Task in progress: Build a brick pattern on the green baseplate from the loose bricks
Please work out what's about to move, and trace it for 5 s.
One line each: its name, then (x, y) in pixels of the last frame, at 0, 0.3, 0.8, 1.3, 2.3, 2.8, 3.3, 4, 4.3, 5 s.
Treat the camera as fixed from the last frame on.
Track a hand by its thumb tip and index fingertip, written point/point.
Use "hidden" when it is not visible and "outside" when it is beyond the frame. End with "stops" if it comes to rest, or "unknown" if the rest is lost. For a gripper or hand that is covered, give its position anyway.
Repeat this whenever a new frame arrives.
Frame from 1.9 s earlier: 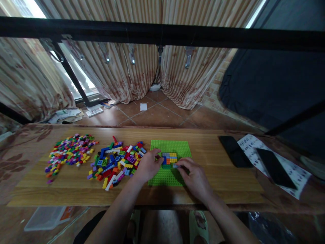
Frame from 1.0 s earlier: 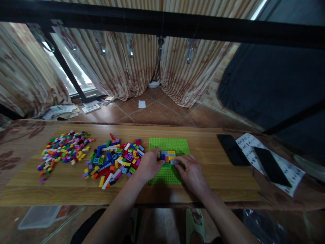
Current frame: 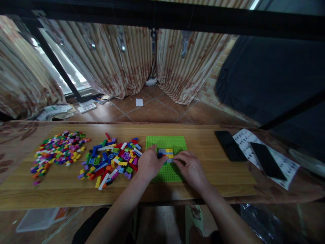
small orange brick: hidden hidden hidden (188, 159) (187, 156) (161, 158) (135, 164) (125, 161) (119, 159) (119, 159)
left hand: (165, 157)/(156, 147) (166, 156)/(156, 147) (165, 157)/(157, 148) (164, 152)/(156, 145) (172, 160)/(160, 145) (143, 138)/(142, 131) (167, 149)/(174, 145) (162, 147)/(171, 143) (161, 144)/(167, 140) (148, 139)/(152, 135)
right hand: (175, 160)/(173, 161) (174, 160)/(172, 162) (173, 161)/(173, 164) (192, 150)/(188, 149) (185, 158)/(184, 155) (159, 161)/(158, 154) (134, 169)/(133, 160) (94, 185)/(92, 180) (92, 193)/(95, 181) (96, 184)/(97, 177)

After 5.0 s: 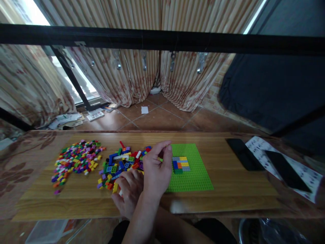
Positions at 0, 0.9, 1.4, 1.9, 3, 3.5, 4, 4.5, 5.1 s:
narrow yellow brick: hidden hidden hidden (172, 164) (190, 172) stops
left hand: (170, 148)/(173, 144) (176, 154)/(181, 148) (176, 154)/(181, 148) (171, 151)/(175, 145) (175, 169)/(174, 163) (180, 169)/(172, 160) (181, 168)/(171, 157) (181, 168)/(171, 159) (171, 163)/(169, 154)

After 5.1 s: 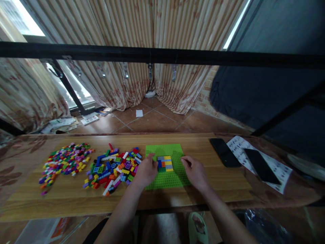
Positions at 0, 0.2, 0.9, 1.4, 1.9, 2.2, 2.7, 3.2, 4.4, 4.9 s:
left hand: (156, 162)/(155, 155) (150, 158)/(151, 151) (154, 158)/(152, 154) (154, 158)/(153, 156) (147, 154)/(149, 152) (139, 147)/(140, 144) (141, 150)/(143, 147) (149, 157)/(152, 151) (179, 174)/(186, 170) unknown
right hand: (182, 160)/(179, 161) (173, 167)/(173, 155) (165, 173)/(161, 154) (168, 173)/(163, 155) (176, 155)/(176, 143) (168, 151)/(170, 141) (151, 156)/(156, 144) (156, 157)/(156, 147) unknown

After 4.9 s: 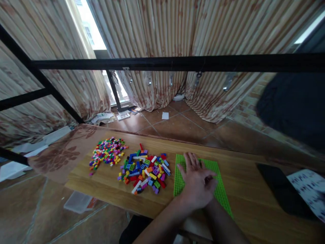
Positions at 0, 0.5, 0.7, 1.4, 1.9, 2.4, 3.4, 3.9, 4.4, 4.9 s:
blue brick: hidden hidden hidden hidden hidden hidden hidden (170, 158) (199, 171) (201, 173)
right hand: (180, 165)/(184, 153) (217, 163)/(215, 152) (225, 169)/(221, 164) (205, 190)/(201, 174) (208, 179)/(208, 173) (206, 169)/(206, 167) (205, 170)/(205, 168) (203, 169)/(200, 166) (207, 172)/(202, 165) (207, 173)/(201, 171)

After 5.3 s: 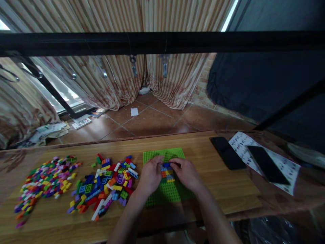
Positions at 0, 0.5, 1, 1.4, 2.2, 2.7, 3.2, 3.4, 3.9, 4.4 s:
left hand: (159, 164)/(165, 158) (164, 164)/(166, 158) (164, 164)/(166, 158) (164, 164)/(166, 157) (155, 159)/(159, 154) (145, 163)/(149, 157) (135, 163)/(139, 159) (113, 163)/(113, 158) (106, 170)/(103, 167) (99, 171)/(99, 165)
right hand: (171, 163)/(167, 163) (172, 164)/(168, 165) (172, 163)/(168, 164) (172, 163)/(168, 164) (177, 156)/(173, 157) (166, 166)/(164, 165) (166, 168)/(165, 167) (166, 168)/(165, 168) (166, 168)/(166, 165) (166, 167)/(166, 165)

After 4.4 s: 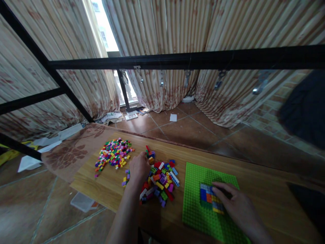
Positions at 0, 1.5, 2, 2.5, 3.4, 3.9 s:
wide yellow brick: hidden (219, 185) (230, 184) (192, 186) (176, 191) (178, 192)
long red brick: (148, 148) (148, 148) (148, 148) (148, 148) (147, 147) (164, 149)
left hand: (147, 160)/(146, 155) (215, 187)/(213, 185) (199, 178)/(200, 176) (145, 156)/(147, 154) (148, 149)/(146, 147) (167, 152)/(165, 149)
right hand: (214, 188)/(211, 186) (220, 192)/(215, 178) (229, 189)/(223, 178) (195, 192)/(189, 180) (179, 194)/(174, 188) (208, 184)/(201, 180)

